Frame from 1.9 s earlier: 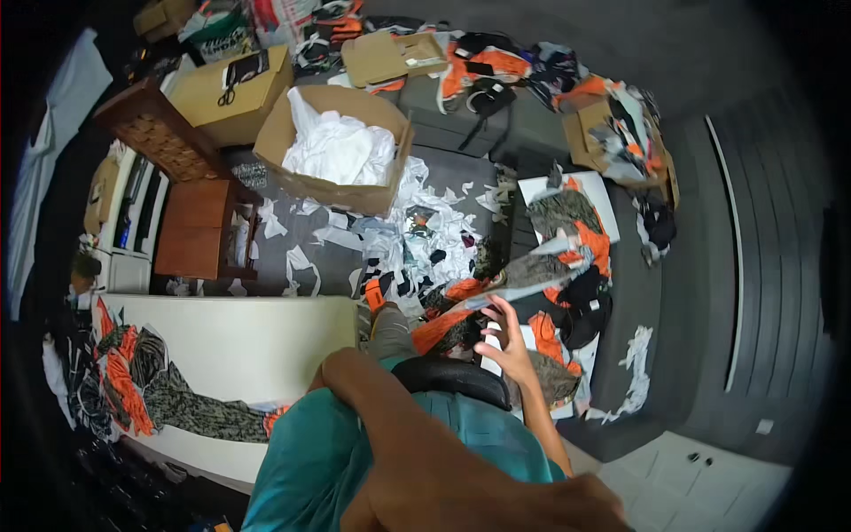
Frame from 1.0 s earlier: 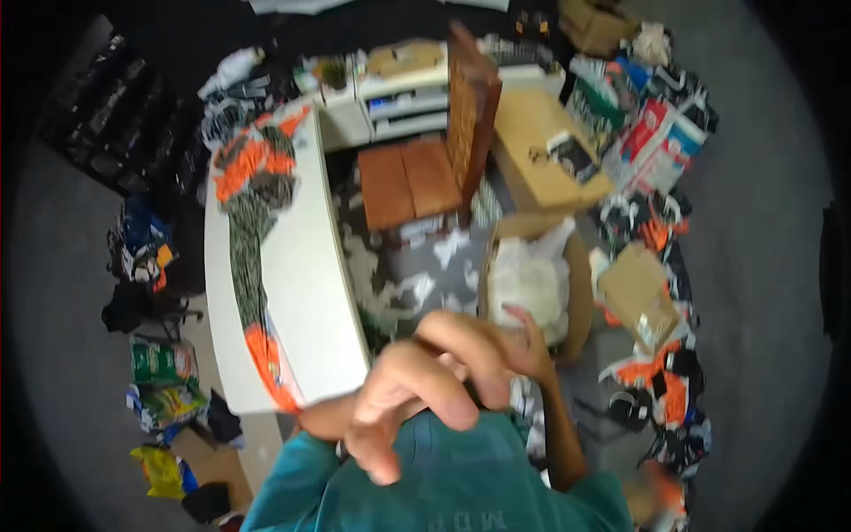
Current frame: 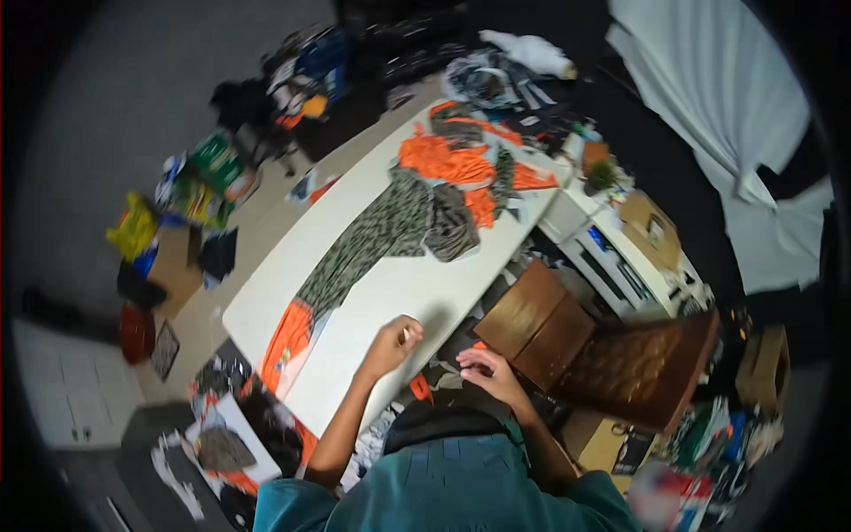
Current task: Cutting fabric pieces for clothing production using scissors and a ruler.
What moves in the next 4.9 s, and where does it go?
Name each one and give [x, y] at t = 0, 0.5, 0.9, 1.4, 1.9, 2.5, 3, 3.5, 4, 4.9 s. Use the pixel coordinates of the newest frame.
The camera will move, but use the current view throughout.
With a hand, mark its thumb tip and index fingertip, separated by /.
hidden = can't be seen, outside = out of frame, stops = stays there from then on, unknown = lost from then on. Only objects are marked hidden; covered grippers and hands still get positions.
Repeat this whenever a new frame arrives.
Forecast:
orange and green camouflage fabric panel: [332, 279] [332, 279] [332, 279] [326, 281] [336, 258] [346, 268] [348, 278] [340, 302] [339, 312] [348, 311]
large black tailor's scissors: hidden hidden hidden hidden hidden hidden hidden hidden [497, 204] [540, 159]
small brown-grey camouflage fabric piece: [452, 226] [452, 226] [452, 226] [452, 226] [472, 211] [470, 213] [469, 216] [482, 213] [472, 179] [518, 228]
left hand: [431, 335]/[430, 335] [410, 390]/[415, 393] [375, 381]/[378, 378] [328, 356]/[316, 347] [316, 319]/[306, 312] [345, 338]/[329, 318] [355, 365]/[339, 356] [369, 361]/[364, 358] [377, 370]/[376, 369] [370, 364]/[369, 364]
right hand: [470, 372]/[468, 354] [476, 311]/[468, 303] [446, 313]/[442, 308] [439, 255]/[433, 250] [448, 232]/[446, 233] [486, 238]/[484, 236] [462, 232]/[473, 230] [481, 215]/[475, 220] [509, 203]/[502, 204] [534, 200]/[530, 194]

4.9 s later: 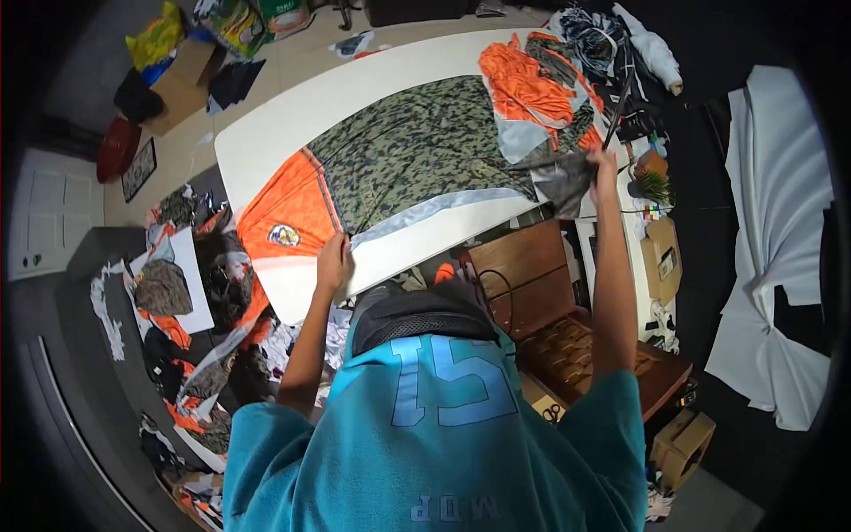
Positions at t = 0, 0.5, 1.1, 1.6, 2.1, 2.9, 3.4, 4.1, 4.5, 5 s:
orange and green camouflage fabric panel: [352, 180] [366, 172] [359, 180] [325, 168] [262, 61] [295, 129] [331, 136] [325, 159] [315, 162] [312, 165]
large black tailor's scissors: [614, 125] [668, 41] [532, 149] [493, 171] [493, 171] [493, 171] [511, 158] [530, 145] [483, 242] [375, 179]
small brown-grey camouflage fabric piece: [558, 173] [534, 100] stops
left hand: [349, 246]/[348, 245] [351, 248]/[349, 244] [363, 213]/[360, 200] [273, 166]/[272, 146] [60, 176]/[57, 166] [163, 295]/[160, 282] [261, 265]/[249, 244] [296, 285]/[276, 262] [293, 272]/[277, 255] [280, 273]/[274, 256]
right hand: [592, 157]/[590, 149] [644, 49]/[637, 30] [493, 163]/[515, 161] [475, 82]/[467, 65] outside [511, 147]/[504, 141] [518, 163]/[520, 158] [544, 189]/[536, 184] [495, 261]/[492, 254] [417, 193]/[424, 186]

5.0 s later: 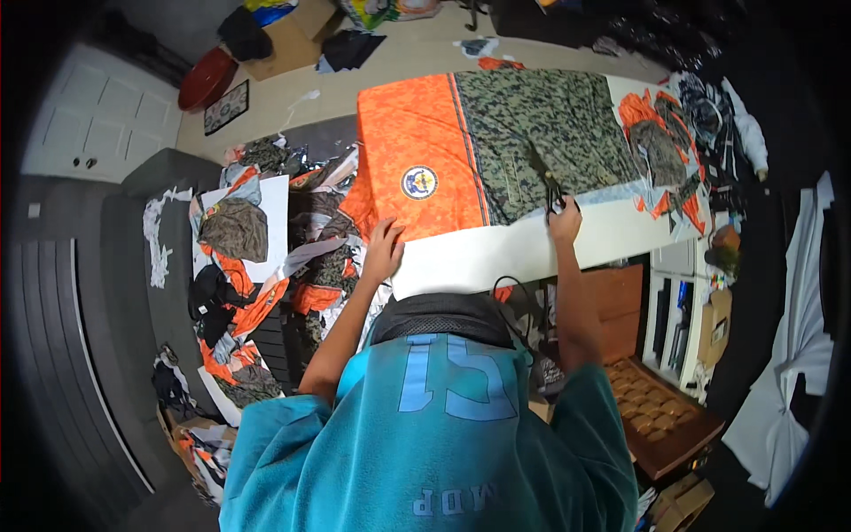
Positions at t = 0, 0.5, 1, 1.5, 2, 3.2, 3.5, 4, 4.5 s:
orange and green camouflage fabric panel: [479, 149] [490, 151] [506, 172] [504, 178] [493, 173] stops
large black tailor's scissors: [547, 182] [550, 186] [582, 227] [534, 260] [571, 403] [501, 270] stops
left hand: [403, 244]/[402, 226] [385, 234]/[383, 230] [400, 249]/[398, 244] [476, 228]/[485, 216] [463, 223]/[476, 216] [460, 243]/[502, 222] stops
right hand: [550, 206]/[559, 201] [562, 214]/[562, 201] [580, 251]/[581, 239] [520, 305]/[512, 314] [544, 425]/[537, 427] [491, 304]/[500, 316] stops

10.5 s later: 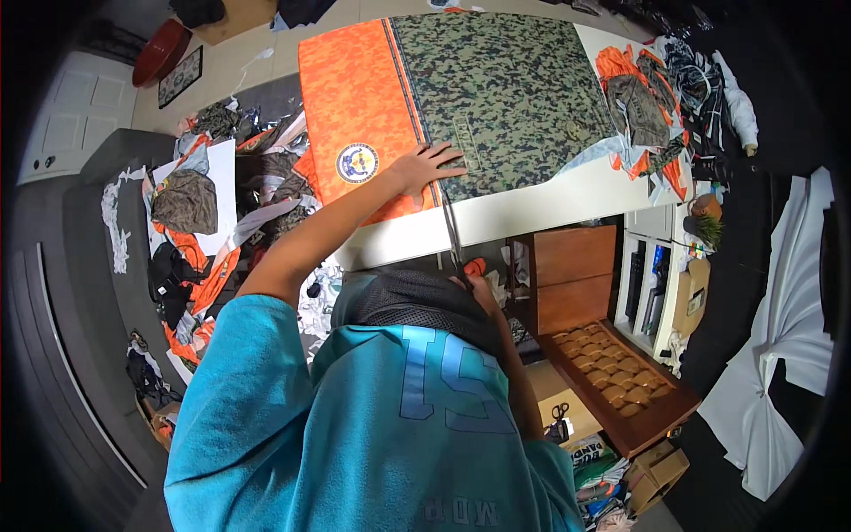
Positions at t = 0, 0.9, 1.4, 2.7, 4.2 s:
large black tailor's scissors: [452, 234] [469, 239] [463, 236] [453, 229] [452, 220]
left hand: [417, 205]/[464, 171] [451, 238]/[449, 209] [462, 232]/[462, 204] [459, 245]/[464, 209] [459, 244]/[465, 212]
right hand: [453, 281]/[459, 294] [462, 257]/[468, 285] [460, 249]/[475, 276] [445, 246]/[455, 267] [444, 237]/[453, 261]

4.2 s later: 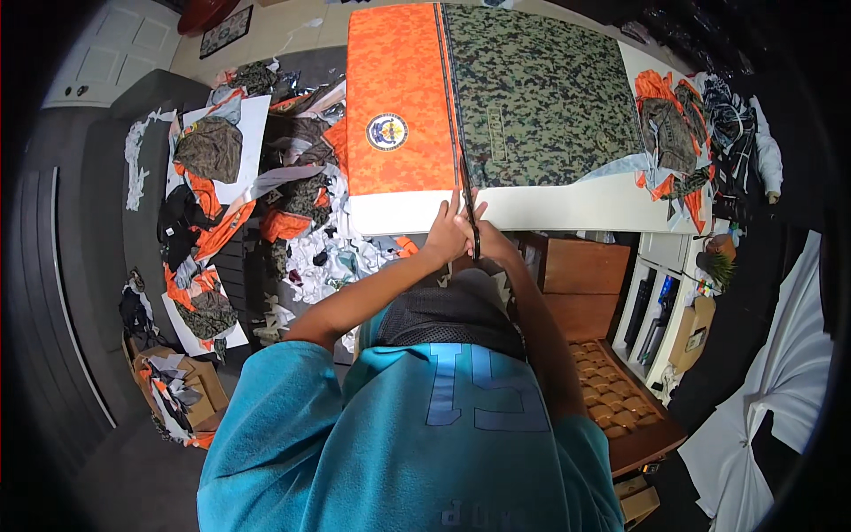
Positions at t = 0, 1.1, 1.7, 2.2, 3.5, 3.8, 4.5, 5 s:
large black tailor's scissors: [471, 205] [471, 199] [470, 193] [469, 191] [468, 180] [468, 173] [467, 166] [466, 161]
left hand: [474, 232]/[485, 200] [469, 234]/[483, 201] [468, 233]/[467, 210] [467, 236]/[460, 220] [476, 241]/[468, 220] [477, 241]/[467, 218] [479, 241]/[479, 210] [477, 243]/[481, 205]
right hand: [460, 219]/[464, 246] [464, 208]/[465, 232] [467, 204]/[466, 229] [459, 205]/[464, 228] [454, 187]/[465, 213] [455, 181]/[462, 209] [452, 173]/[465, 204] [450, 172]/[463, 196]

